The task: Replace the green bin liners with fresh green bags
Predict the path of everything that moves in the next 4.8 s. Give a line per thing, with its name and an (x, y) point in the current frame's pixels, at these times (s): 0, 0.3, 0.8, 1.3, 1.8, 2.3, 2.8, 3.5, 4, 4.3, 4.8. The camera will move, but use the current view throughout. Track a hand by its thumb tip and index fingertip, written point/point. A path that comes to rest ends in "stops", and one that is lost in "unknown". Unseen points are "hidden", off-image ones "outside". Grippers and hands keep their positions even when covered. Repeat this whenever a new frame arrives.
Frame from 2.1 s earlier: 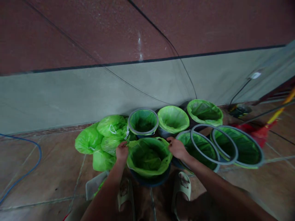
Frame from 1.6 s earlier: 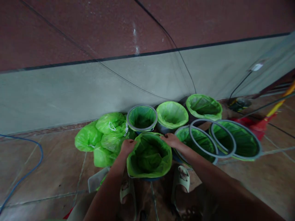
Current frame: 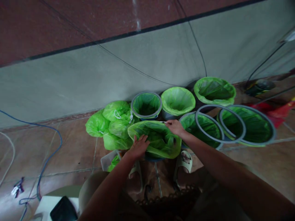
green drawstring bin bag: (156, 139) (156, 140) (155, 138) (151, 146) (153, 145) (153, 144) (159, 143) (158, 143) (157, 146) (155, 144) (154, 144)
left hand: (142, 151)/(150, 144) (149, 144)/(151, 144) (142, 123)/(146, 124) (143, 120)/(145, 119) (152, 134)/(156, 134) (149, 128)/(152, 130) (161, 136)/(162, 142) (155, 134)/(161, 131) (154, 130)/(157, 128) (151, 131)/(156, 131) (151, 129)/(151, 133)
right hand: (165, 123)/(164, 125) (165, 123)/(164, 124) (166, 109)/(165, 109) (147, 128)/(147, 128) (150, 121)/(153, 131) (157, 117)/(158, 116) (157, 112)/(156, 110) (161, 127)/(160, 131) (155, 133)/(153, 134) (159, 127)/(157, 129) (164, 127)/(163, 131)

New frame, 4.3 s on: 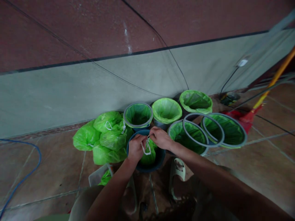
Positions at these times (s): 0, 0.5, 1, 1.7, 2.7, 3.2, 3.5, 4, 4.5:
left hand: (144, 140)/(148, 140) (144, 138)/(144, 142) (152, 144)/(151, 141) (148, 140)/(149, 141) (145, 137)/(145, 137) (148, 144)/(148, 143) (148, 143)/(149, 144) (138, 148)/(139, 149) (146, 150)/(147, 152)
right hand: (151, 135)/(150, 138) (156, 136)/(155, 140) (149, 139)/(150, 141) (150, 145)/(146, 143) (148, 145)/(147, 146) (150, 143)/(149, 143) (149, 143)/(148, 143) (157, 139)/(154, 141) (152, 155)/(145, 142)

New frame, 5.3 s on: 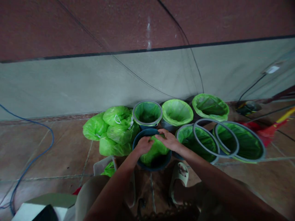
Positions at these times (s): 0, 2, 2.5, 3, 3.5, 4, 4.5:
green drawstring bin bag: (153, 151) (93, 129) stops
fresh green bin bag: (109, 169) (109, 169) (103, 165) (96, 159) (98, 157) (186, 168) outside
left hand: (153, 141)/(153, 147) (96, 135)/(95, 135) unknown
right hand: (156, 136)/(156, 133) (120, 132)/(121, 131) (120, 164)/(121, 165) (122, 157)/(125, 158) (124, 149)/(124, 151) outside/(257, 156) unknown

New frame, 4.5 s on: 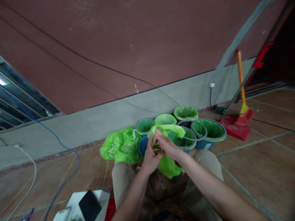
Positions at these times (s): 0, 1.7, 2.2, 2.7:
fresh green bin bag: (168, 147) (148, 139) (150, 148) (145, 145)
left hand: (165, 151)/(156, 135) (125, 144)/(126, 140) (136, 134)/(138, 131) (140, 132)/(142, 129)

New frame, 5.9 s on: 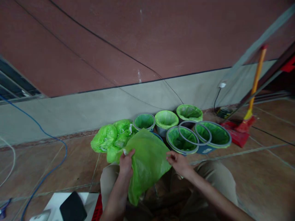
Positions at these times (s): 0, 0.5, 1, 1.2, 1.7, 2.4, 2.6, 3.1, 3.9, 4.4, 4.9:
fresh green bin bag: (147, 161) (135, 174) (141, 171) (149, 162) (155, 151) (155, 141) (152, 143) (139, 153) (146, 145) (151, 144) (152, 145)
left hand: (135, 150)/(133, 148) (119, 159)/(117, 152) (114, 148)/(111, 145) (115, 146)/(110, 138) (120, 147)/(118, 136) (114, 142)/(114, 142) (110, 138)/(110, 141) (106, 140)/(106, 144) (143, 132)/(143, 134) (150, 138)/(150, 136) (148, 138)/(150, 139)
right hand: (166, 158)/(165, 156) (159, 148)/(152, 154) (174, 152)/(174, 148) (188, 142)/(188, 136) (193, 146)/(188, 135) (197, 134)/(197, 134) (193, 129)/(193, 130) (168, 133)/(170, 134) (152, 136)/(151, 136) (152, 140)/(151, 139) (153, 140)/(152, 140)

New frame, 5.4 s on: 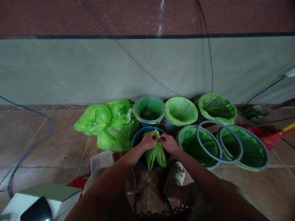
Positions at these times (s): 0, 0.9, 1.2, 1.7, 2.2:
fresh green bin bag: (155, 152) (157, 143) (154, 145) (155, 151) (158, 150)
left hand: (157, 142)/(157, 141) (136, 131)/(136, 132) (133, 127)/(133, 127) (135, 127)/(135, 128) (140, 142)/(137, 130)
right hand: (160, 140)/(159, 141) (169, 134)/(165, 134) (169, 149)/(165, 151) (164, 177)/(165, 179) (157, 164)/(155, 164)

